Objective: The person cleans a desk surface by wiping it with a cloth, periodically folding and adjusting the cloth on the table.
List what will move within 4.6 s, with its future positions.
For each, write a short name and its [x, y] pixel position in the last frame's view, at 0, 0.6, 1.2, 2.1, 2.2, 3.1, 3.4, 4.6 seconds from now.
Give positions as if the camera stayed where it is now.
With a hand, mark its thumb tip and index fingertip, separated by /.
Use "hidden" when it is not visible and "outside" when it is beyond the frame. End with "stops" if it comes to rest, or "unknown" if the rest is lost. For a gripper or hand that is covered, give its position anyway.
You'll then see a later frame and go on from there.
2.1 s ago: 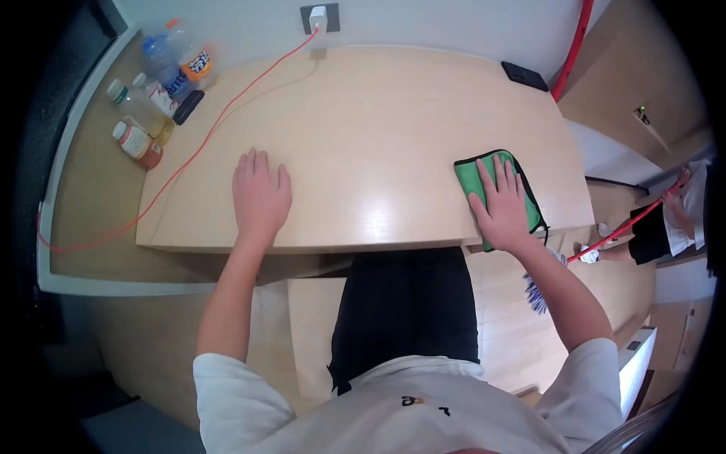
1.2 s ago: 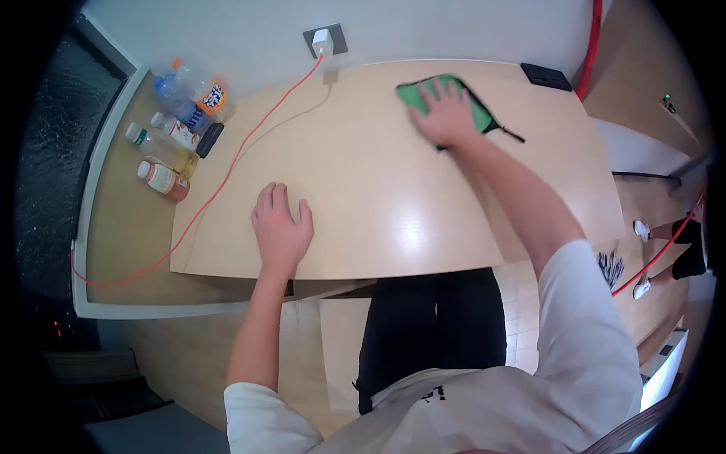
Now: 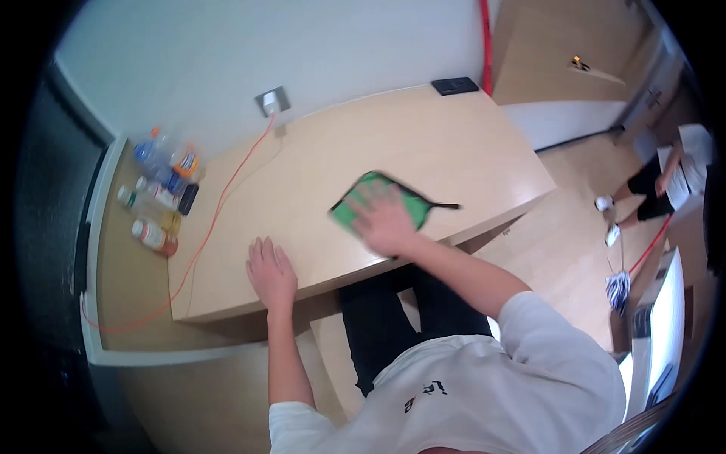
green cloth with black trim: [381, 211] [365, 229] [398, 254] [408, 208] [411, 206] [396, 217] [344, 217] [362, 156]
left hand: [282, 250]/[269, 239] [357, 280]/[339, 244] [336, 251]/[338, 254] [437, 201]/[428, 177] [440, 200]/[428, 173] [421, 223]/[399, 192] [364, 220]/[344, 191] [386, 156]/[370, 136]
right hand: [356, 223]/[351, 197] [389, 271]/[380, 255] [429, 226]/[424, 212] [510, 161]/[510, 164] [512, 162]/[511, 165] [507, 164]/[509, 167] [506, 166]/[509, 167] [500, 165]/[501, 161]

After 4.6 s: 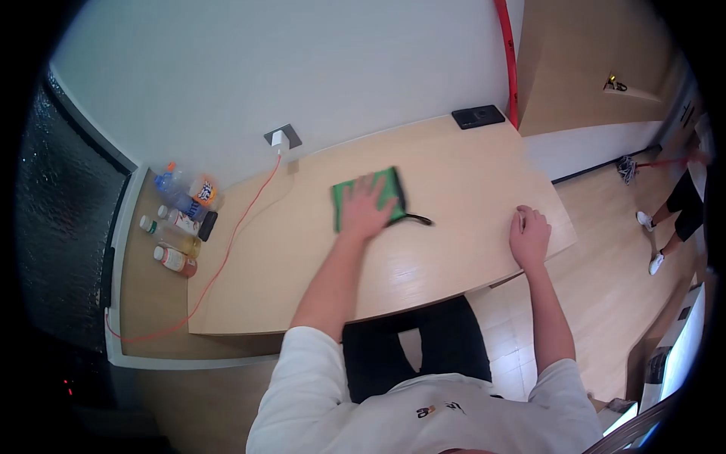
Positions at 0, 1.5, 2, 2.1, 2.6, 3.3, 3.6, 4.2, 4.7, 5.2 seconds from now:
green cloth with black trim: [369, 200] [301, 199] [314, 266] [314, 275] [312, 283] [335, 227] [343, 203] [347, 259] [345, 273] [377, 338]
left hand: [394, 201]/[379, 177] [314, 191]/[299, 177] [331, 257]/[309, 240] [329, 267]/[308, 253] [319, 288]/[311, 262] [356, 223]/[337, 199] [362, 196]/[336, 176] [360, 329]/[329, 304] [349, 328]/[339, 311] [347, 366]/[348, 359]
right hand: [517, 216]/[519, 210] [521, 225]/[521, 231] [525, 223]/[524, 229] [520, 224]/[518, 230] [521, 222]/[520, 226] [524, 222]/[523, 229] [524, 222]/[523, 230] [394, 311]/[396, 274] [383, 322]/[377, 290] [419, 345]/[416, 338]

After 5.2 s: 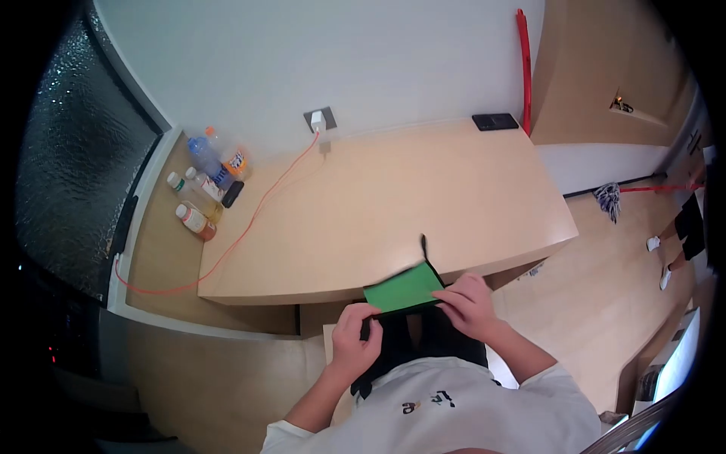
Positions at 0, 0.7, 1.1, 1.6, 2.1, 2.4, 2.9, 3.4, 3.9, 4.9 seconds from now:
green cloth with black trim: [404, 291] [427, 224] [544, 204] [314, 246] [513, 177] [528, 162] [527, 155] [561, 222] [548, 191] [551, 192]
left hand: [372, 319]/[376, 309] [339, 224]/[321, 216] [281, 252]/[269, 238] [258, 254]/[252, 244] [264, 249]/[256, 246] stops
right hand: [439, 304]/[438, 293] [412, 211]/[414, 193] [532, 197]/[542, 183] [294, 256]/[291, 235] [495, 169]/[501, 153] [512, 152]/[520, 141] [515, 147]/[524, 136] [551, 215]/[562, 200] [537, 183]/[547, 170] [540, 180]/[549, 168]

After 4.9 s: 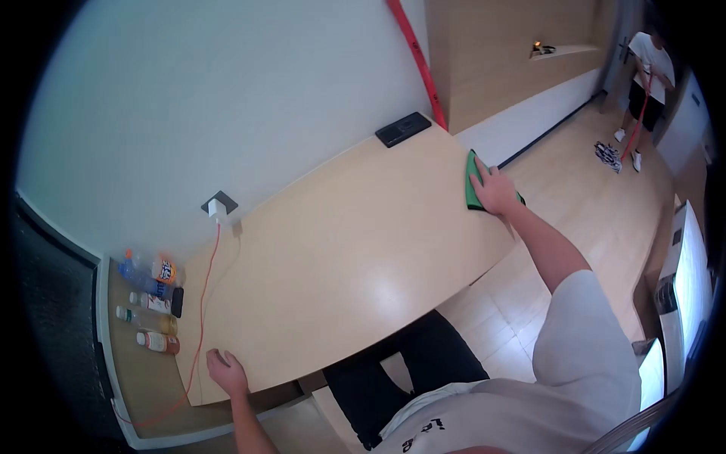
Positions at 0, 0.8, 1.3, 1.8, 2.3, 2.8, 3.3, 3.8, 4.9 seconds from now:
green cloth with black trim: [489, 185] [507, 211] [457, 156] [464, 162] [504, 204] [295, 332] [298, 346] [309, 365] [347, 284]
left hand: [226, 355]/[216, 352] [225, 356]/[215, 351] [224, 356]/[211, 352] [223, 358]/[213, 352] [225, 355]/[216, 351] [226, 353]/[217, 350] [291, 368]/[271, 348] [291, 393]/[287, 386] [245, 326]/[230, 316]
right hand: [472, 177]/[478, 157] [494, 204]/[499, 181] [443, 151]/[445, 132] [446, 159]/[452, 139] [479, 206]/[490, 176] [273, 362]/[258, 332] [327, 373]/[314, 365] [355, 367]/[335, 372] [333, 301]/[316, 282]

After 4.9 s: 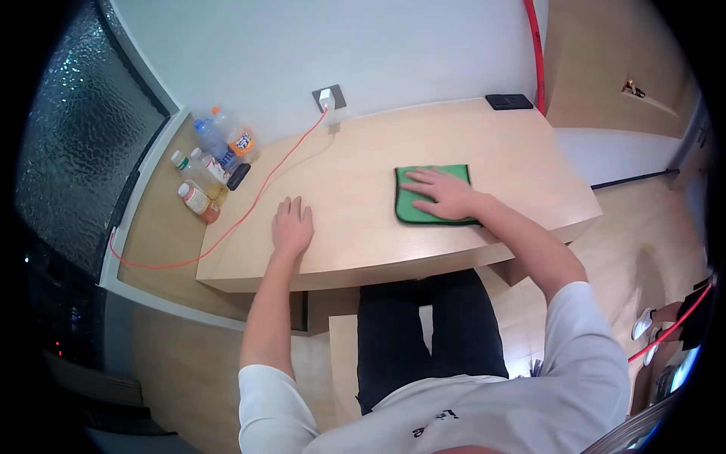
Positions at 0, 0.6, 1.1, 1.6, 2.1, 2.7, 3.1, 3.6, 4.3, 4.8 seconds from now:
green cloth with black trim: [434, 194] [494, 157] [360, 209] [539, 142] [540, 130] [541, 182] [551, 154] [546, 139] [577, 194] [571, 199]
left hand: [308, 209]/[294, 197] [276, 211]/[267, 198] [270, 215]/[261, 206] [272, 218]/[261, 210] [273, 217]/[261, 209] [287, 211]/[283, 195] [285, 215]/[278, 201] [284, 223]/[279, 206] [287, 217]/[281, 203] [285, 217]/[280, 202]
right hand: [416, 205]/[405, 184] [468, 151]/[481, 139] [336, 226]/[337, 200] [520, 133]/[529, 120] [533, 129]/[531, 119] [522, 182]/[526, 158] [533, 147]/[539, 131] [531, 129]/[542, 118] [564, 184]/[574, 168] [552, 190]/[564, 169]

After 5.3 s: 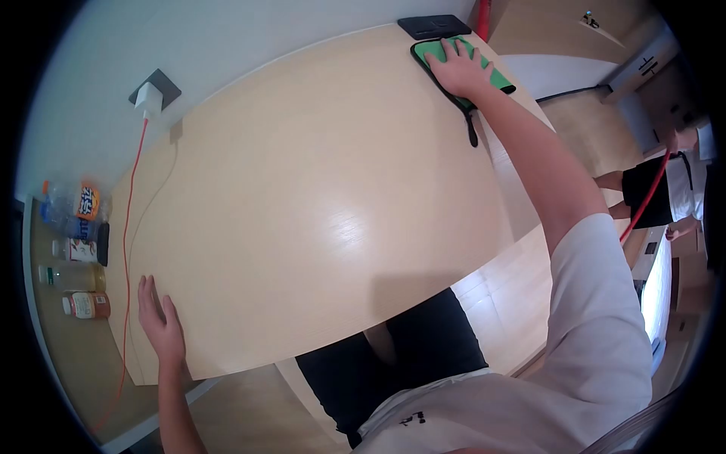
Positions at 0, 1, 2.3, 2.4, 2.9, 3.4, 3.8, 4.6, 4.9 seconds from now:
green cloth with black trim: [461, 69] [504, 188] [385, 57] [388, 67] [453, 185] [520, 144] [492, 83] [213, 308] [384, 131]
right hand: [428, 57]/[447, 39] [472, 194]/[480, 146] [349, 48]/[376, 28] [349, 58]/[376, 35] [416, 188]/[430, 138] [495, 133]/[504, 103] [465, 72]/[475, 52] [205, 354]/[181, 320] [347, 147]/[346, 107]

